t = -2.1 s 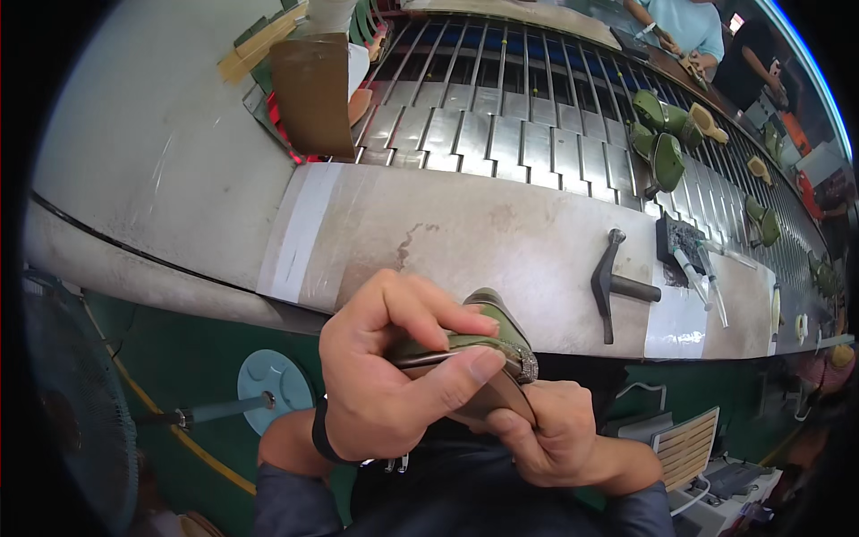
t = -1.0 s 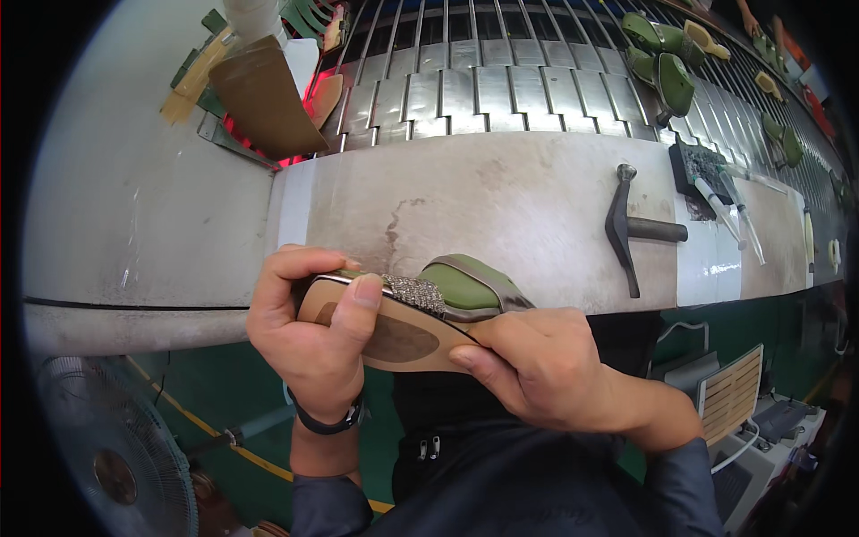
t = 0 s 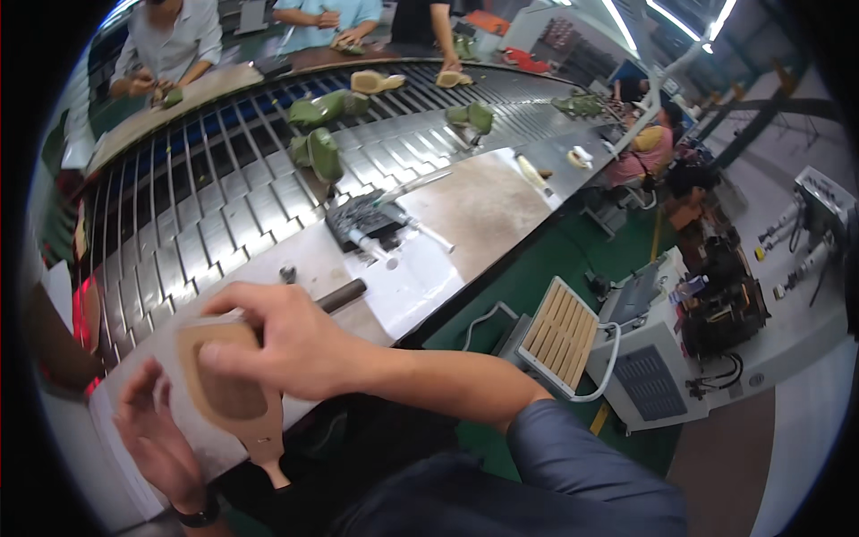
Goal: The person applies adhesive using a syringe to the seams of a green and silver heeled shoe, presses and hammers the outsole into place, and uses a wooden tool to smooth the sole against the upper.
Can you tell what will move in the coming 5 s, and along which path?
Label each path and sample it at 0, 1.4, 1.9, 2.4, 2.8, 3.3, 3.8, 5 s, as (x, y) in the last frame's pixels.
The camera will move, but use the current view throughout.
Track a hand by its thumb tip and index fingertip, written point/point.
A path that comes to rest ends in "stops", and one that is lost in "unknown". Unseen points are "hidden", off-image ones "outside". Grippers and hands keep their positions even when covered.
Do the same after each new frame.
green and silver heeled shoe: (242, 396) (211, 442) (208, 447) (221, 425) (231, 416) (229, 416) (218, 420) (208, 425)
left hand: (111, 414)/(137, 370) (138, 431)/(208, 386) (138, 438)/(205, 389) (145, 345)/(187, 340) (154, 334)/(192, 332) (149, 333)/(191, 331) (141, 349)/(181, 337) (126, 373)/(179, 342)
right hand: (212, 352)/(211, 308) (244, 434)/(203, 430) (230, 441)/(199, 427) (205, 371)/(175, 365) (207, 384)/(226, 376) (204, 381)/(234, 376) (213, 403)/(237, 391) (204, 423)/(209, 393)

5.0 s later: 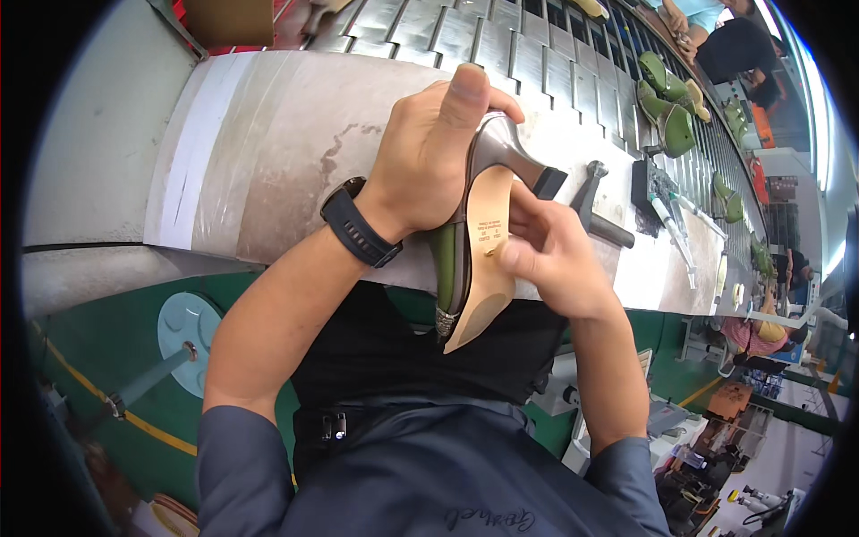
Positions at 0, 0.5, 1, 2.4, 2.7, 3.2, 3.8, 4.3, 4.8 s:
green and silver heeled shoe: (475, 239) (470, 246) (463, 223) (462, 218) (471, 216) (468, 216) (506, 207) (495, 209) (509, 210)
cobbler's hammer: (595, 219) (595, 219) (595, 219) (595, 219) (595, 219) (595, 219) (595, 219) (618, 229) (632, 287)
left hand: (461, 68)/(511, 117) (471, 72)/(492, 114) (446, 293)/(434, 216) (453, 287)/(452, 229) (457, 293)/(452, 228) (457, 286)/(450, 231) (479, 277)/(485, 159) (511, 246)/(509, 159) (519, 239)/(531, 139)
right hand: (490, 237)/(475, 196) (440, 190)/(456, 177) (494, 250)/(516, 161) (471, 255)/(494, 170) (487, 251)/(507, 166) (478, 242)/(508, 170) (595, 225)/(608, 199) (591, 234)/(597, 202) (564, 266)/(576, 235)

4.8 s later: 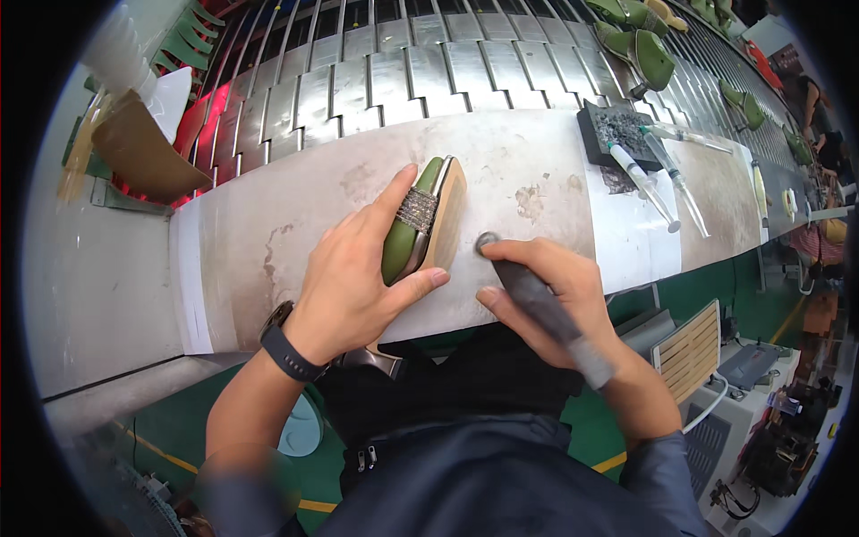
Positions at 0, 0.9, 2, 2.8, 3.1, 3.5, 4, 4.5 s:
green and silver heeled shoe: (411, 248) (401, 246) (391, 253) (371, 254) (372, 251) (389, 253) (363, 239) (286, 266)
cobbler's hammer: (534, 298) (434, 139) (390, 322) (370, 345) (360, 352) (411, 224) (461, 164) (142, 446)
left hand: (435, 270)/(407, 170) (421, 286)/(403, 171) (412, 287)/(389, 173) (368, 262)/(366, 219) (361, 258)/(361, 216) (406, 273)/(384, 198) (389, 261)/(357, 182) (348, 272)/(286, 165)
right hand: (500, 279)/(497, 242) (450, 188)/(444, 164) (402, 310)/(398, 283) (380, 351)/(370, 317) (362, 351)/(351, 317) (433, 246)/(430, 210) (445, 156)/(439, 155) (379, 412)/(348, 317)

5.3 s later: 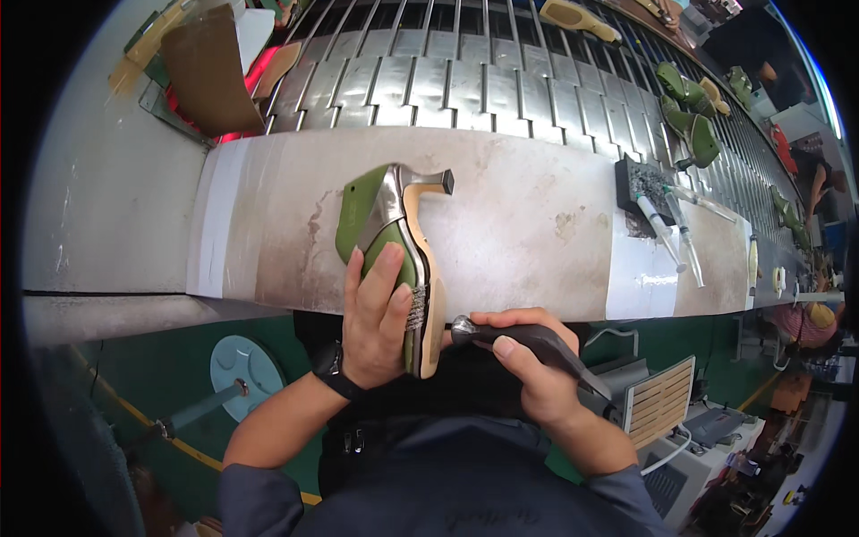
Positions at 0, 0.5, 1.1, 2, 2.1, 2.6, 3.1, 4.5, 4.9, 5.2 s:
green and silver heeled shoe: (399, 248) (390, 257) (389, 253) (389, 252) (389, 252) (394, 258) (381, 256) (382, 259) (377, 263) (374, 255)
cobbler's hammer: (537, 345) (529, 347) (500, 355) (502, 362) (502, 345) (489, 264) (476, 216) (479, 212) (455, 175) (486, 198)
left hand: (452, 331)/(407, 290) (438, 317)/(406, 287) (423, 315)/(417, 295) (439, 323)/(407, 290) (432, 321)/(409, 292) (424, 327)/(421, 310) (439, 326)/(396, 294) (412, 322)/(404, 305) (411, 327)/(402, 310) (429, 327)/(390, 296)
right hand: (496, 341)/(489, 315) (486, 350)/(481, 318) (454, 358)/(442, 325) (485, 389)/(484, 335) (478, 367)/(478, 319) (471, 297)/(470, 273) (425, 213)/(428, 184) (475, 170)/(459, 181) (385, 165)/(405, 177) (465, 153)/(462, 166)

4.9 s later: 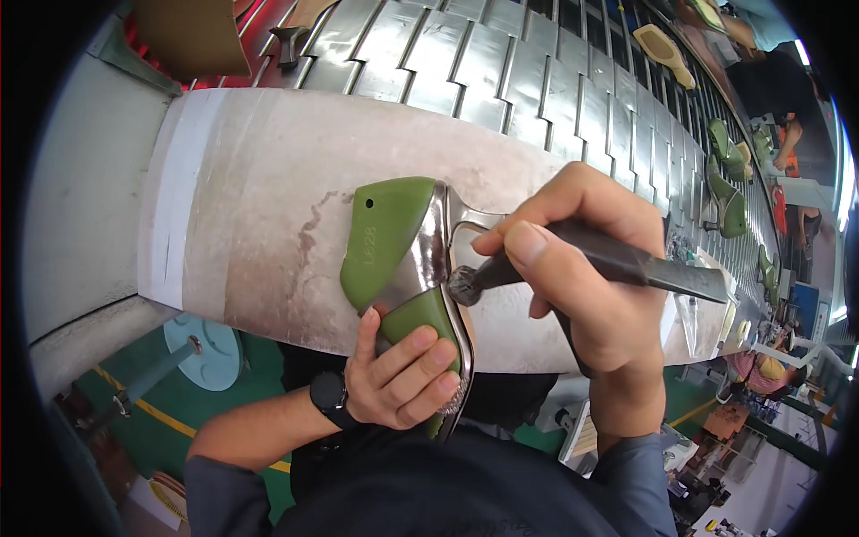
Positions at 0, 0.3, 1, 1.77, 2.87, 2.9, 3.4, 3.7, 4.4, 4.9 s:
green and silver heeled shoe: (413, 295) (410, 284) (410, 283) (420, 334) (414, 333) (414, 333) (417, 331) (419, 330) (407, 334) (411, 342)
cobbler's hammer: (584, 255) (597, 289) (577, 247) (559, 238) stops
adhesive syringe: (685, 298) (685, 298) (685, 298) (545, 427) (496, 429) (496, 429) (494, 437) (513, 456) (674, 298) (674, 298)
left hand: (445, 376)/(451, 372) (456, 366)/(441, 357) (459, 362)/(435, 345) (460, 402)/(462, 397) stops
right hand: (520, 229)/(523, 238) (610, 236)/(590, 241) (583, 288)/(598, 257) (499, 488)/(532, 421) (467, 490)/(477, 436) (467, 490)/(477, 437) (467, 503)/(476, 445) (489, 528)/(493, 459) (561, 383)/(582, 335) (435, 398)/(458, 316)

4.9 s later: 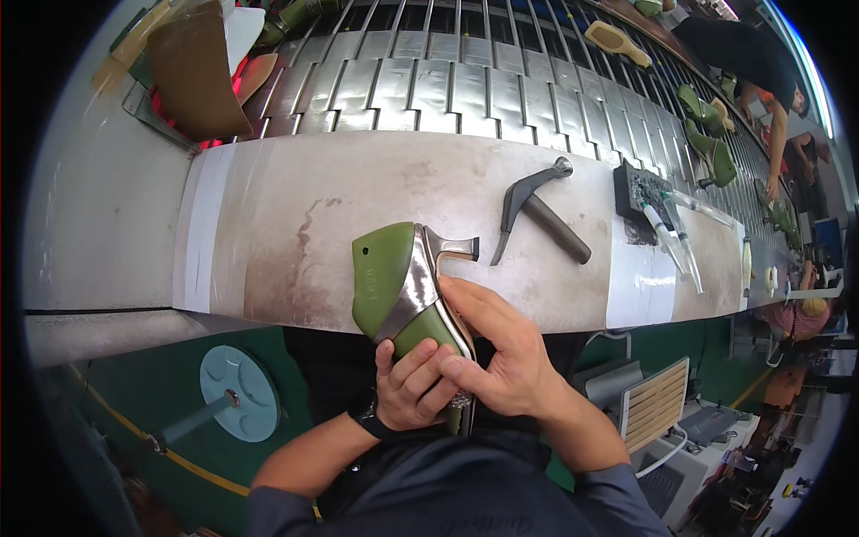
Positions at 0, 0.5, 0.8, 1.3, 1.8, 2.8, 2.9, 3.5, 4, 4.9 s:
green and silver heeled shoe: (416, 315) (387, 348) (347, 311) (369, 346) (366, 341) (398, 369) stops
left hand: (463, 389)/(459, 366) (389, 328)/(359, 284) (303, 317)/(335, 263) (353, 347)/(380, 305) (359, 342)/(382, 317) (414, 408)/(410, 350) (413, 409)/(411, 351) unknown
right hand: (441, 358)/(449, 280) (460, 351)/(447, 305) (494, 273)/(492, 261) (483, 278)/(484, 267) (477, 281)/(480, 269) (448, 407)/(457, 404) (449, 408)/(458, 405) (453, 409)/(462, 407) (449, 397)/(457, 390) (452, 389)/(455, 386)

